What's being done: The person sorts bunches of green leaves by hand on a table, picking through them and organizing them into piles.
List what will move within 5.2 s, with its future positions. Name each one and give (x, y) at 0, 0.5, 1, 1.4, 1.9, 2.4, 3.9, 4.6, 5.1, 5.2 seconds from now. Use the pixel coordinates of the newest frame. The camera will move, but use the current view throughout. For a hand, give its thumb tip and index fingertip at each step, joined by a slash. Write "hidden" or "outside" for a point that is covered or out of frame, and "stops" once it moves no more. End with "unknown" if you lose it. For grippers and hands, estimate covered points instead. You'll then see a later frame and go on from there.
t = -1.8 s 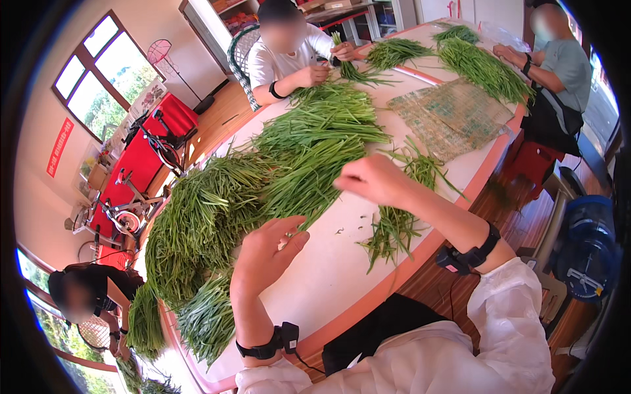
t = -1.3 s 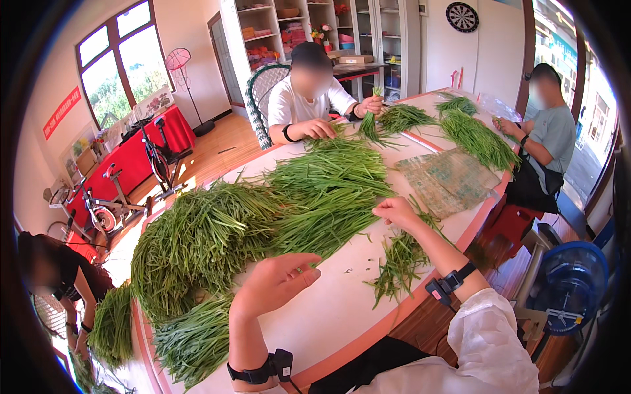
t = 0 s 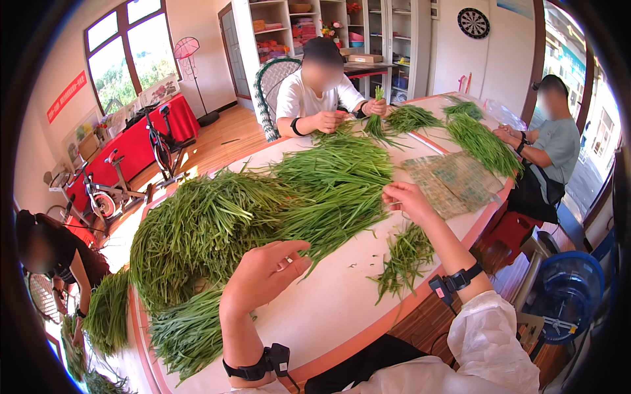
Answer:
green chive stalk: (373, 200) (353, 201) (315, 243) (314, 259) (299, 258) (309, 262) (285, 247) (274, 258) stops
thin green chive leaf: hidden hidden hidden hidden hidden hidden hidden hidden (382, 176) (394, 165)
left hand: (307, 262)/(306, 247) (304, 256)/(303, 237) (297, 236)/(306, 229) (311, 248)/(313, 238) (282, 228)/(285, 234) (298, 235)/(306, 234) (275, 225)/(283, 214) (268, 221)/(284, 216) (271, 224)/(287, 218) (271, 225)/(287, 219)
right hand: (388, 187)/(384, 190) (376, 179)/(373, 184) (333, 224)/(326, 222) (308, 236)/(297, 231) (315, 256)/(306, 270) (329, 244)/(316, 262) (408, 237)/(409, 239) (388, 207)/(388, 205) (401, 162)/(395, 161) (418, 155)/(411, 151)

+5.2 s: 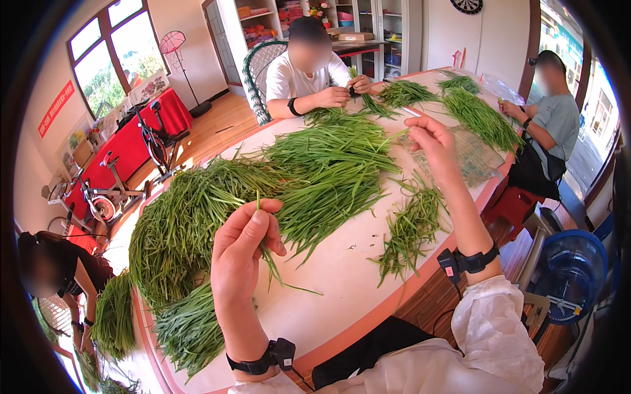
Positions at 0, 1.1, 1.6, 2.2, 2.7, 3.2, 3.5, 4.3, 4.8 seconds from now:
green chive stalk: (265, 250) (271, 254) (270, 255) (277, 253) (297, 255) (300, 266) (287, 262) (276, 258) (275, 259)
green chive stalk: hidden hidden (361, 209) (357, 212) (313, 243) (305, 261) (287, 262) (278, 258) (277, 259)
left hand: (259, 212)/(276, 204) (264, 215)/(279, 209) (264, 213)/(279, 207) (286, 217)/(298, 211) (310, 219)/(323, 214) (310, 225)/(326, 228) (296, 224)/(309, 231) (279, 221)/(290, 221) unknown
right hand: (413, 129)/(407, 125) (385, 208)/(382, 204) (375, 202)/(376, 201) (382, 204)/(381, 207) (325, 218)/(313, 187) (314, 213)/(318, 213) (320, 195)/(318, 197) (379, 189)/(377, 186) (378, 193)/(373, 187)

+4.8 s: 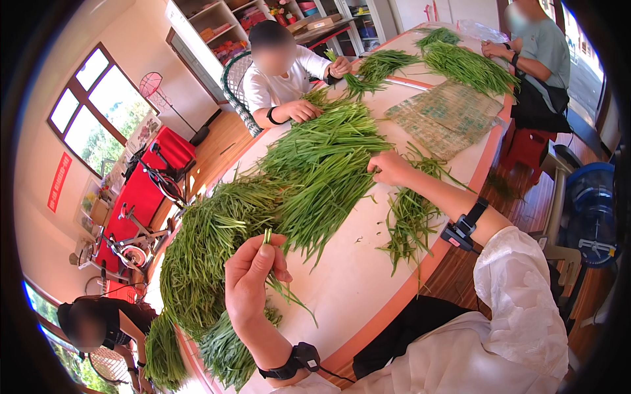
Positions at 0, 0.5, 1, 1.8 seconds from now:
green chive stalk: (270, 277) (269, 278) (278, 267) (305, 265)
green chive stalk: (272, 277) (271, 278) (279, 267) (307, 265)
green chive stalk: hidden (361, 184) (350, 202) (324, 242)
right hand: (378, 176)/(372, 171) (374, 173)/(372, 169) (369, 188)/(368, 185) (338, 235)/(341, 229)

